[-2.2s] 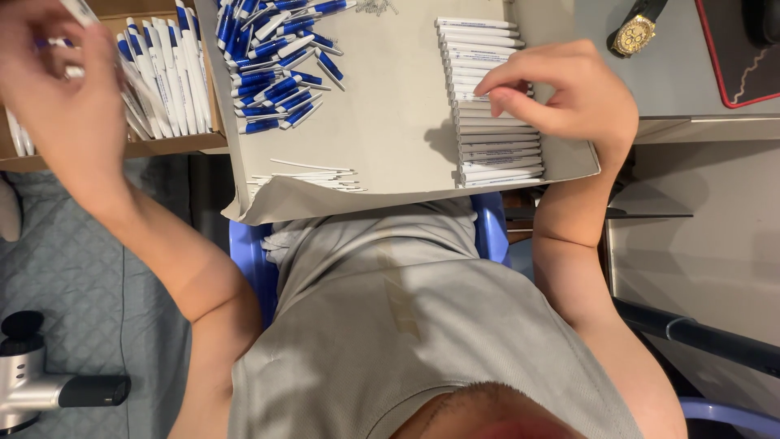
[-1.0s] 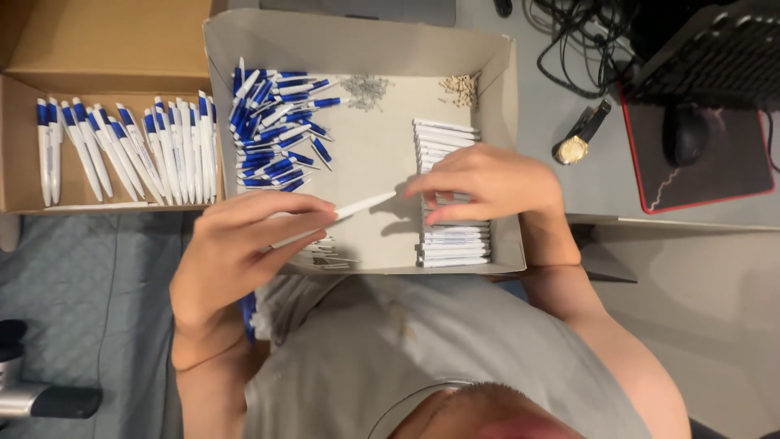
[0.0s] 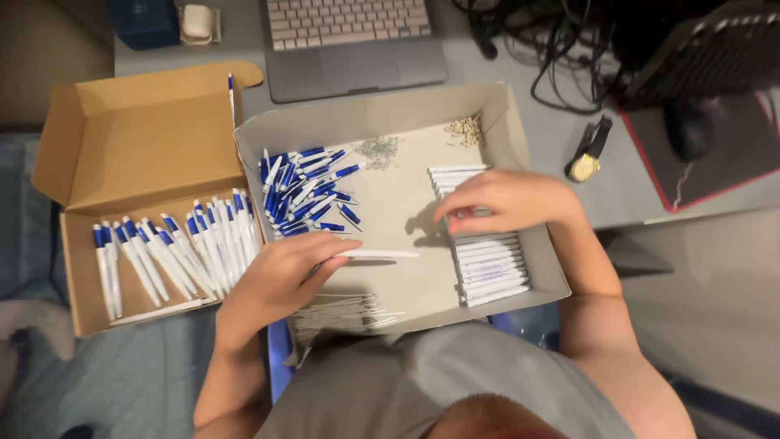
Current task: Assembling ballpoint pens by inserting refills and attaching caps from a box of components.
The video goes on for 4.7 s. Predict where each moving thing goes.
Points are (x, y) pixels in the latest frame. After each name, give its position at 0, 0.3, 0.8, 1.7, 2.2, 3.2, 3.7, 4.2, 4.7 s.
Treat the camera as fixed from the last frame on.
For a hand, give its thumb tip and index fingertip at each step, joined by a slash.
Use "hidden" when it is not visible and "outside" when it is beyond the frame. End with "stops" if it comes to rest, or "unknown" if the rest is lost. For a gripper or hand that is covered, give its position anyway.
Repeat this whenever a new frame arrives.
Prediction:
white pen barrel: (384, 255) (378, 210) (351, 207) (403, 217) (413, 219) (426, 200) stops
blue pen cap with white clip: hidden hidden hidden (344, 229) (347, 233) (363, 213) (362, 210) (365, 215) (362, 206)
left hand: (341, 257)/(358, 245) (332, 217)/(350, 204) (312, 218)/(323, 207) (351, 230)/(358, 224) (353, 235)/(358, 227) (362, 220)/(368, 213) (362, 217)/(365, 225) (359, 215)/(366, 195) (363, 216)/(362, 200)
right hand: (450, 232)/(445, 228) (459, 211)/(450, 203) (476, 199)/(464, 179) (429, 214)/(429, 213) (442, 214)/(439, 216) (473, 181)/(472, 211) (463, 183)/(453, 190) (461, 187)/(455, 193) (468, 184)/(464, 207)

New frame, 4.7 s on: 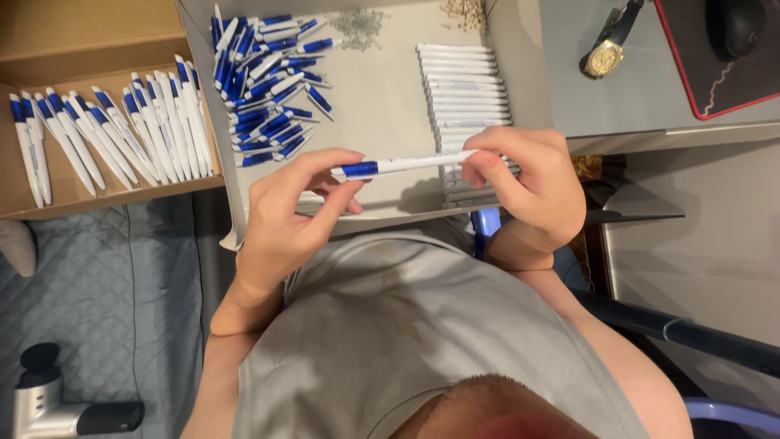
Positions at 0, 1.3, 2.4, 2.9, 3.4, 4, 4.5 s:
blue pen cap with white clip: (357, 169) (357, 173) (364, 179) stops
left hand: (358, 182)/(357, 162) (347, 178)/(357, 178) (356, 184)/(359, 185) (347, 184)/(353, 205) (363, 201)/(361, 159) (367, 192)/(369, 177) (358, 188)/(358, 190)
right hand: (478, 147)/(472, 174) (470, 146)/(464, 156) (483, 146)/(477, 169) (463, 157)/(468, 152) (469, 153)/(473, 154) (487, 154)/(489, 189) (470, 161)/(467, 166)

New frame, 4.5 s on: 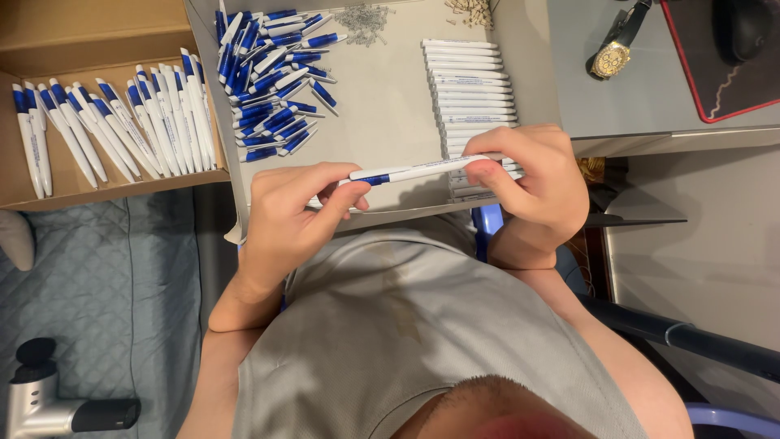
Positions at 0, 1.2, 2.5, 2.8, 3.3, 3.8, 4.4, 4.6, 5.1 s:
left hand: (362, 182)/(362, 184) (379, 191)/(364, 147) (363, 179)/(357, 202) (363, 180)/(349, 208) (350, 185)/(369, 176) (372, 184)/(372, 170) (377, 190)/(374, 176) (373, 190)/(372, 178) (371, 188)/(368, 201)
right hand: (476, 157)/(473, 163) (478, 150)/(476, 160) (462, 157)/(468, 157) (463, 159)/(467, 158) (469, 155)/(472, 156) (484, 145)/(487, 183) (481, 157)/(476, 167) (478, 156)/(472, 161) (465, 153)/(463, 156)

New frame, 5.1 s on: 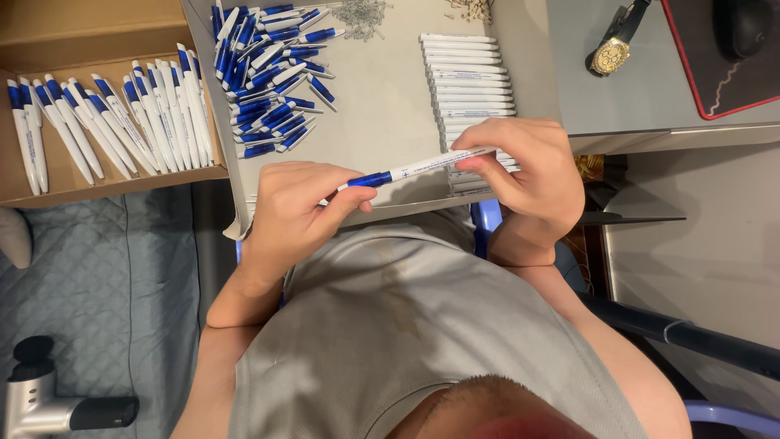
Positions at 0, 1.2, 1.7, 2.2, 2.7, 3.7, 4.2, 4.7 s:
white pen barrel: (442, 161) (446, 162) (443, 167) (441, 164) (436, 166) (418, 162) (406, 175) (403, 183)
left hand: (368, 185)/(366, 198) (384, 188)/(380, 158) (383, 190)/(383, 175) (378, 186)/(378, 177) (375, 185)/(372, 187) (385, 169)/(393, 162) (390, 183)/(386, 171) (386, 189)/(381, 181)
right hand: (463, 150)/(461, 153) (474, 154)/(470, 164) (473, 162)/(469, 168) (457, 157)/(459, 161) (452, 160)/(456, 157) (411, 163)/(411, 143) (418, 170)/(400, 160) (445, 165)/(409, 171)

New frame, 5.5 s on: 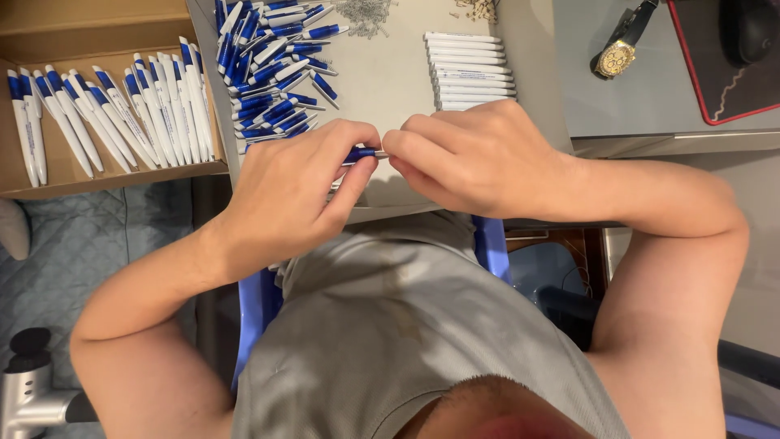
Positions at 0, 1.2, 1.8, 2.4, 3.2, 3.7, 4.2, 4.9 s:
white pen barrel: hidden hidden (458, 161) (466, 146) hidden hidden hidden (393, 140)
blue pen cap with white clip: (360, 154) (336, 100) (378, 120) (355, 108) hidden hidden hidden hidden
left hand: (365, 160)/(371, 145) (332, 110)/(357, 84) (361, 130)/(375, 135) (333, 96)/(378, 94) (253, 35)/(245, 37) unknown
right hand: (401, 144)/(400, 140) (400, 120)/(407, 137) (413, 139)/(394, 165) (397, 119)/(366, 135) unknown

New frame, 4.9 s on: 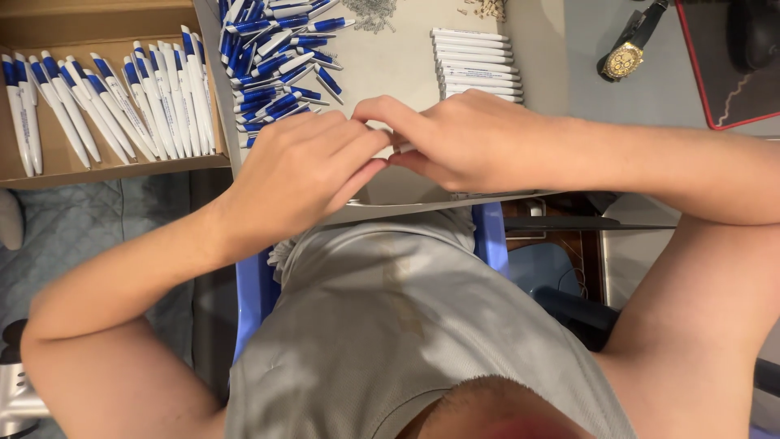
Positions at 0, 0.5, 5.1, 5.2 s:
white pen barrel: (402, 141) (404, 170) hidden hidden
left hand: (384, 156)/(376, 149) (371, 157)/(372, 176) (61, 78)/(52, 60) (99, 92)/(72, 82)
right hand: (401, 161)/(366, 116) (400, 181)/(383, 148) (473, 142)/(470, 135) (472, 145)/(469, 138)

